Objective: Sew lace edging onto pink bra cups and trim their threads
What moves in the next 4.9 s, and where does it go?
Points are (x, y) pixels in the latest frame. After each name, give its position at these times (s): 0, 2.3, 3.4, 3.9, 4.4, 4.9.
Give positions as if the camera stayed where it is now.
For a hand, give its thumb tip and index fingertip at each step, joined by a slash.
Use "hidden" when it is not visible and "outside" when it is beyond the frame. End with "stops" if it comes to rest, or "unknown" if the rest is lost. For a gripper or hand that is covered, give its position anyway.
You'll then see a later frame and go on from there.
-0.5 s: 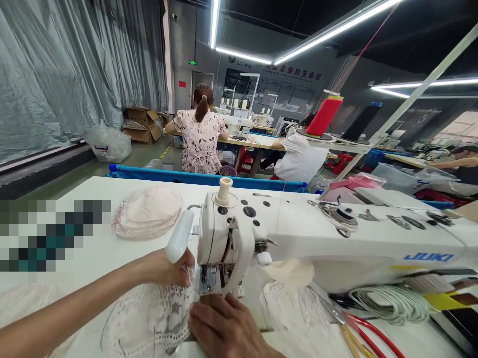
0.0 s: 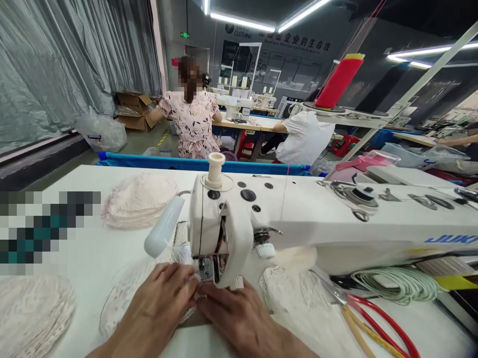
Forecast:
pale pink lace bra cup: (142, 293) (153, 262) (159, 247) (233, 324) hidden outside
left hand: (187, 293)/(200, 289) (191, 280)/(202, 277) (183, 267)/(201, 264) unknown
right hand: (210, 308)/(199, 308) (210, 299)/(200, 291) (202, 310)/(202, 290) (226, 340)/(227, 316) outside outside

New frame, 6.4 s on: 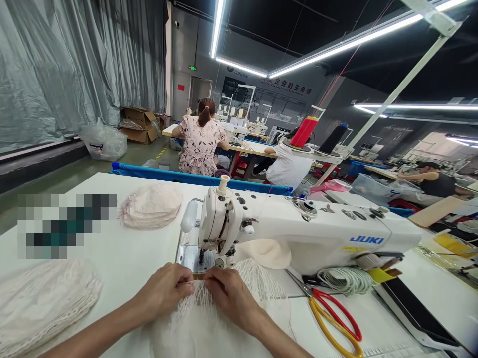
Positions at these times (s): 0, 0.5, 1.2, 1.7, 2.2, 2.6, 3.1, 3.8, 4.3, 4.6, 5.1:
pale pink lace bra cup: (196, 320) (191, 294) (198, 284) (201, 279) (198, 274) (198, 270) (196, 269) (197, 273) stops
left hand: (189, 288)/(181, 294) (190, 268)/(193, 273) unknown
right hand: (210, 279)/(204, 288) (198, 322)/(199, 292) (205, 280)/(210, 262) (204, 305)/(207, 304) (207, 294)/(203, 298) (210, 289)/(205, 293) (208, 288)/(201, 287) (211, 295)/(204, 297) (207, 300)/(205, 308) (199, 315)/(211, 322) (208, 301)/(204, 310)

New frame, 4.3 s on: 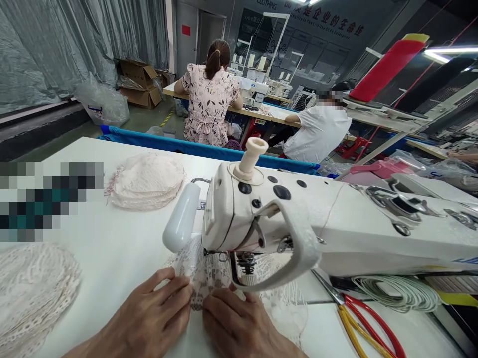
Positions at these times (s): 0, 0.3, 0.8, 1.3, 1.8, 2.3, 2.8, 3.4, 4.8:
pale pink lace bra cup: (199, 276) (200, 279) (199, 277) (198, 274) (199, 267) (198, 252) (198, 242) (197, 248) (158, 326)
left hand: (185, 307)/(191, 309) (184, 307)/(193, 307) (183, 311)/(193, 306) (185, 311)/(196, 304) (190, 306)/(205, 298) (198, 275)/(203, 272) (198, 270)/(194, 282) (194, 278)/(198, 281) outside/(161, 357)
right hand: (211, 315)/(208, 319) (200, 336)/(216, 339) (212, 317)/(206, 323) (210, 319)/(205, 323) (211, 319)/(206, 298) (199, 312)/(213, 264) (203, 336)/(211, 265) (202, 327)/(211, 272) outside/(185, 331)

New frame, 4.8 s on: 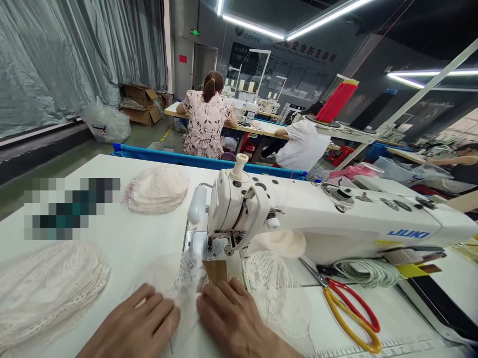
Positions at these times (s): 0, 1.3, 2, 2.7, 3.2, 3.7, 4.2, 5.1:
pale pink lace bra cup: (178, 296) (185, 296) (183, 288) (177, 274) (180, 253) (180, 244) (181, 241) (186, 259)
left hand: (173, 320)/(181, 319) (199, 258)/(194, 268) (196, 254)/(199, 262) unknown
right hand: (199, 319)/(198, 304) (225, 294)/(215, 296) (222, 288)/(214, 288) (219, 284)/(212, 282) (208, 288)/(212, 265) (212, 282)/(212, 266) (215, 280)/(213, 266) (212, 306)/(209, 279)

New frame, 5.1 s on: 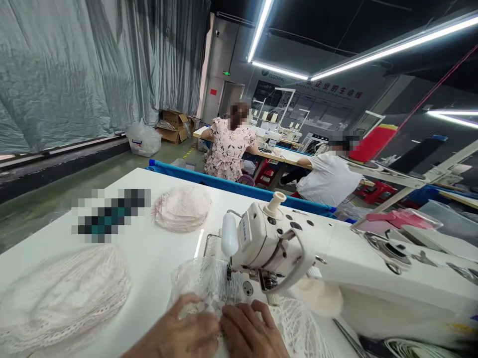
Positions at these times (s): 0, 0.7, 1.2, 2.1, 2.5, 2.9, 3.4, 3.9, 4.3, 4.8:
pale pink lace bra cup: (205, 290) outside hidden hidden hidden hidden hidden hidden hidden hidden
left hand: (207, 328)/(209, 339) outside unknown
right hand: outside/(226, 322) outside unknown

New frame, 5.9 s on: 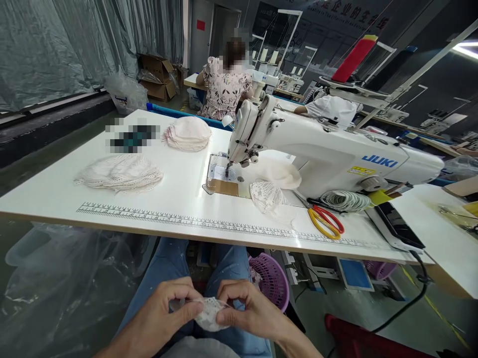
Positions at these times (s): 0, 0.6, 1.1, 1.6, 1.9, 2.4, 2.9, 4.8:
pale pink lace bra cup: (211, 314) (201, 313) (207, 315) (209, 310) (210, 306) (207, 313) (183, 272) (211, 165)
left hand: (205, 300)/(204, 318) (206, 304)/(199, 325) (205, 296)/(198, 320) (211, 294)/(203, 313) (209, 296)/(204, 310) (205, 300)/(200, 312) (189, 254)/(186, 265) (224, 174)/(229, 179)
right hand: (214, 321)/(219, 323) (210, 340)/(217, 329) (236, 357)/(223, 338) (216, 326)/(215, 322) (220, 314)/(220, 319) (217, 323)/(221, 329) (195, 267)/(202, 275) (225, 187)/(228, 182)

